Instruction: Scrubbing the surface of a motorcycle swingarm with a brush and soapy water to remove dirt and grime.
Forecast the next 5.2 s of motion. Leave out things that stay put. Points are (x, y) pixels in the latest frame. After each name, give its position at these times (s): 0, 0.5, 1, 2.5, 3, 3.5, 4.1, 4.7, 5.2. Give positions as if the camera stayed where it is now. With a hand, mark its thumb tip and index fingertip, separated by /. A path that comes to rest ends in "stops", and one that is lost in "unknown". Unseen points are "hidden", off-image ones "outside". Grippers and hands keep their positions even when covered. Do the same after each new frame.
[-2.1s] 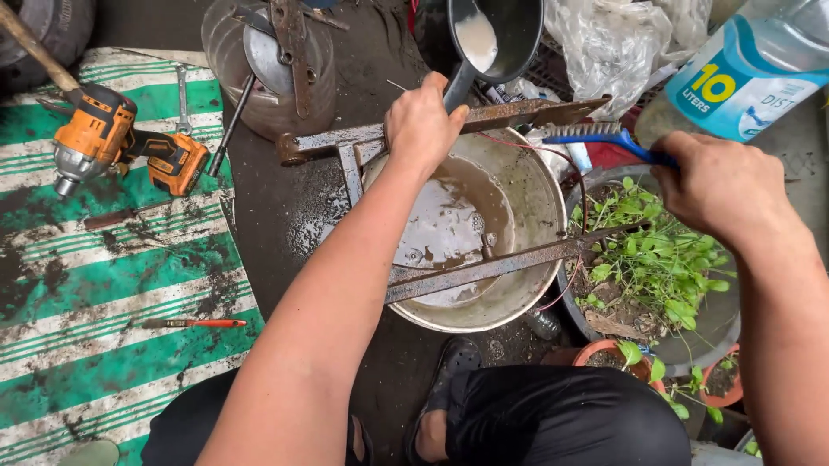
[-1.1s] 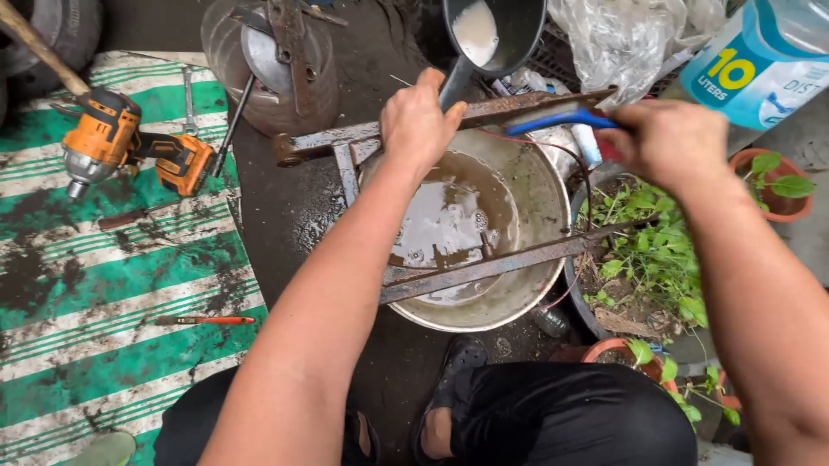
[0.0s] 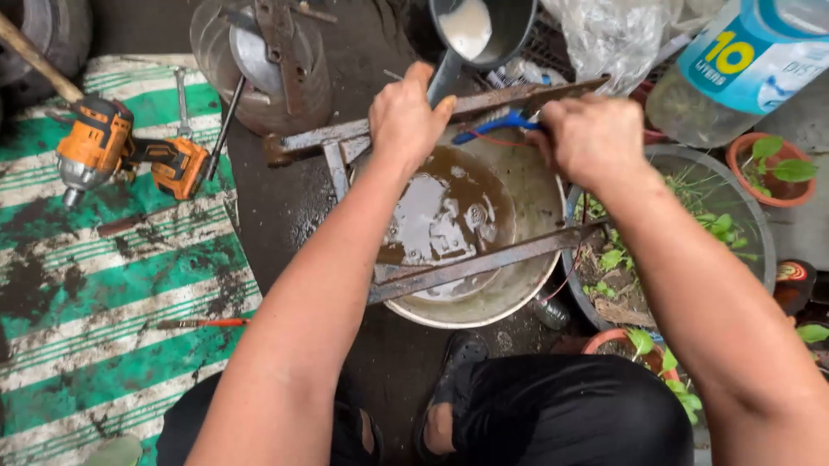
blue-handled scrub brush: (508, 122) (529, 111) (523, 119) (640, 141) (626, 148) (635, 145) (654, 145) (689, 144) (681, 142)
dark plastic water dipper: (482, 23) (480, 16) (479, 15) (480, 15) (488, 28) (492, 33) (523, 32) (605, 31) (444, 185)
rusty motorcycle swingarm: (466, 268) (475, 263) (473, 264) (475, 257) (481, 256) (483, 255) (486, 253) (477, 249) (485, 248)
left hand: (451, 99)/(429, 77) (450, 100)/(430, 80) (450, 99)/(429, 77) (420, 84)/(396, 41) (406, 82)/(390, 36) (402, 86)/(389, 47) (444, 74)/(441, 28) (509, 39)/(545, 18) (402, 203)/(371, 192)
right hand: (523, 136)/(560, 135) (552, 124)/(585, 123) (549, 132)/(579, 143) (662, 195)/(647, 184) (650, 195)/(631, 192) (660, 195)/(639, 193) (677, 199)/(654, 193) (700, 200)/(681, 185) (696, 203)/(673, 192)

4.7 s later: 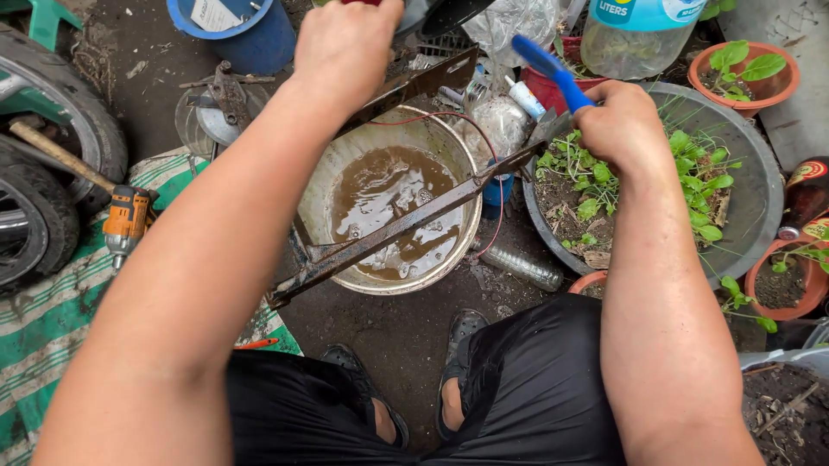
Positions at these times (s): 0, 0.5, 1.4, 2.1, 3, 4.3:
blue-handled scrub brush: (560, 75) (539, 75) (533, 80) (530, 82) (518, 92) (524, 113)
dark plastic water dipper: (438, 10) (352, 171) (419, 137) (374, 163) (393, 167) (419, 160)
left hand: (365, 44)/(386, 19) (315, 193)/(298, 193) (368, 133)/(364, 144) (340, 195)/(337, 201) (348, 185)/(346, 177) (371, 179)/(364, 154)
right hand: (587, 120)/(573, 114) (574, 122)/(554, 121) (570, 122)/(555, 122) (569, 122)/(552, 123) (550, 123)/(543, 121) (562, 133)/(563, 150)

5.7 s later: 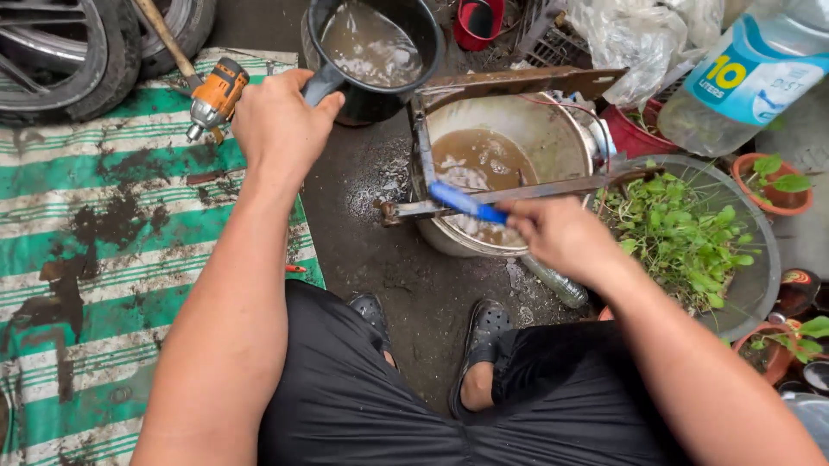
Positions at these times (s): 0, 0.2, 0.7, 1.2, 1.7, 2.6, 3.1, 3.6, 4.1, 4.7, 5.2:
blue-handled scrub brush: (473, 207) (450, 132) (429, 84) (445, 98) (506, 74) (552, 76) (565, 80) (521, 84) (425, 103) (542, 92) (521, 99)
dark plastic water dipper: (372, 45) (361, 54) (354, 47) (287, 49) (309, 43) (288, 39) (307, 35) (318, 36) (335, 40) (337, 44) (359, 49)
left hand: (337, 96)/(313, 79) (330, 96)/(304, 77) (321, 89)/(302, 76) (258, 101)/(231, 84) (274, 97)/(251, 79) (255, 98)/(234, 84) (272, 102)/(246, 88) (279, 98)/(260, 94) (296, 101)/(280, 88) (300, 98)/(280, 85) (316, 103)/(302, 90)
right hand: (515, 224)/(495, 211) (483, 144)/(470, 149) (452, 96)/(445, 99) (464, 98)/(477, 100) (521, 65)/(554, 91) (566, 68)/(596, 95) (581, 74)/(618, 116) (542, 83)/(572, 119) (446, 108)/(461, 123) (560, 89)/(594, 105) (533, 103)/(566, 104)

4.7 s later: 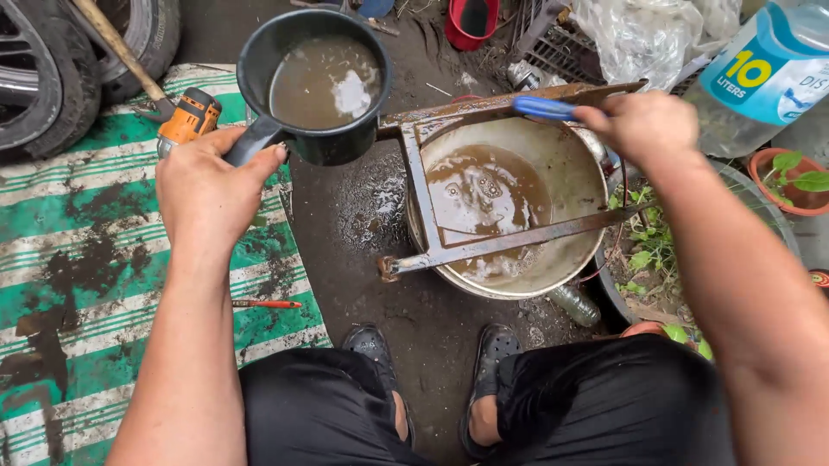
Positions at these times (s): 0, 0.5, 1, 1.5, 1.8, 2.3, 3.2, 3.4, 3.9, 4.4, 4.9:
blue-handled scrub brush: (549, 110) (527, 122) (569, 80) (399, 151) (462, 184) (449, 196) (490, 245) (366, 276) (445, 243) (487, 244) (564, 222)
dark plastic water dipper: (315, 83) (341, 87) (355, 93) (383, 115) (329, 92) (308, 102) (379, 123) (386, 122) (388, 127) (373, 117) (355, 100)
left hand: (277, 151)/(253, 134) (295, 156)/(278, 138) (302, 160)/(281, 136) (327, 177)/(314, 156) (292, 167)/(278, 157) (274, 160)/(248, 141) (329, 167)/(322, 145) (335, 160)/(328, 145) (332, 164)/(329, 147) (340, 151)/(319, 134) (315, 150)/(297, 131)
right hand: (570, 108)/(607, 121) (541, 127)/(578, 126) (604, 99)/(609, 112) (428, 143)/(450, 146) (488, 206)/(512, 222) (472, 208)/(508, 222) (502, 254)/(542, 251) (382, 274)/(426, 266) (453, 250)/(502, 255) (502, 254)/(539, 257) (576, 232)/(619, 251)

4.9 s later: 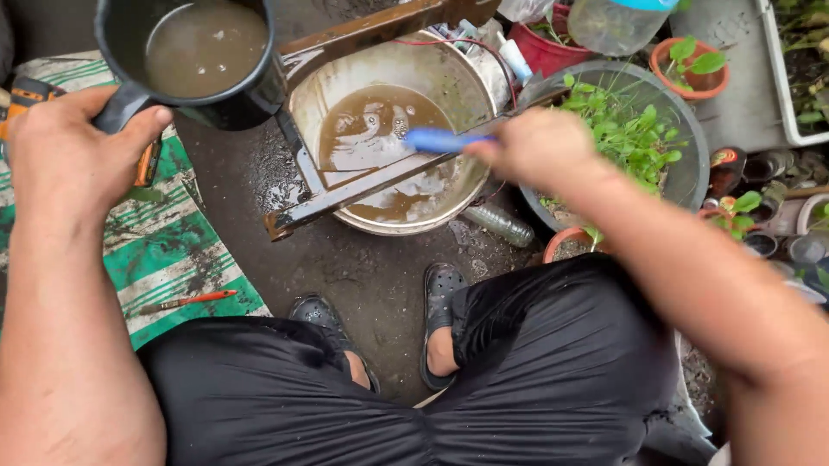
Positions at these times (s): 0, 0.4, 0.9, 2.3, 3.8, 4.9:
blue-handled scrub brush: (451, 141) (534, 128) (470, 72) (424, 153) (572, 91) (555, 92)
dark plastic water dipper: (192, 49) (233, 42) (441, 54) (335, 43) (439, 63) (513, 36)
left hand: (160, 113)/(135, 95) (189, 109)/(163, 87) (384, 96)/(367, 76) (283, 83)/(250, 54) (377, 106)/(362, 72) (456, 35)/outside
right hand: (460, 148)/(510, 160) (548, 139)/(583, 158) (469, 75)/(504, 47) (432, 146)/(506, 158) (602, 87)/(620, 102) (560, 90)/(597, 126)

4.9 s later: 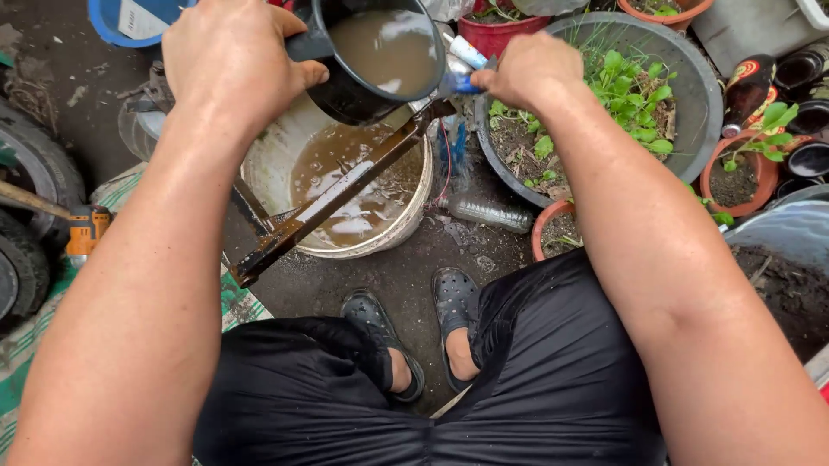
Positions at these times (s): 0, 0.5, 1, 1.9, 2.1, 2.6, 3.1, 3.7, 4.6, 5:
blue-handled scrub brush: (464, 83) (472, 68) (507, 92) (484, 62) (458, 105) (479, 69) (457, 99) (445, 113) (443, 94) (439, 110)
dark plastic water dipper: (378, 54) (293, 89) (301, 89) (358, 107) (358, 106) (359, 105) (360, 106) (365, 107) (357, 104) (363, 104)
rusty motorcycle swingarm: (350, 185) (350, 185) (350, 185) (377, 178) (378, 174) (381, 176) (382, 175) stops
left hand: (322, 74)/(295, 27) (259, 148)/(228, 124) (277, 149)/(254, 128) (361, 173)/(327, 144) (361, 172)/(330, 141) (362, 175)/(332, 144) (366, 174)/(336, 145) stops
right hand: (469, 79)/(517, 100) (486, 72)/(519, 90) (538, 105)/(545, 91) (535, 41)/(541, 40) (499, 98)/(515, 111) (509, 67)/(538, 57) (501, 82)/(510, 98) (487, 98)/(495, 119) (494, 82)/(497, 89) (476, 85)/(488, 93)

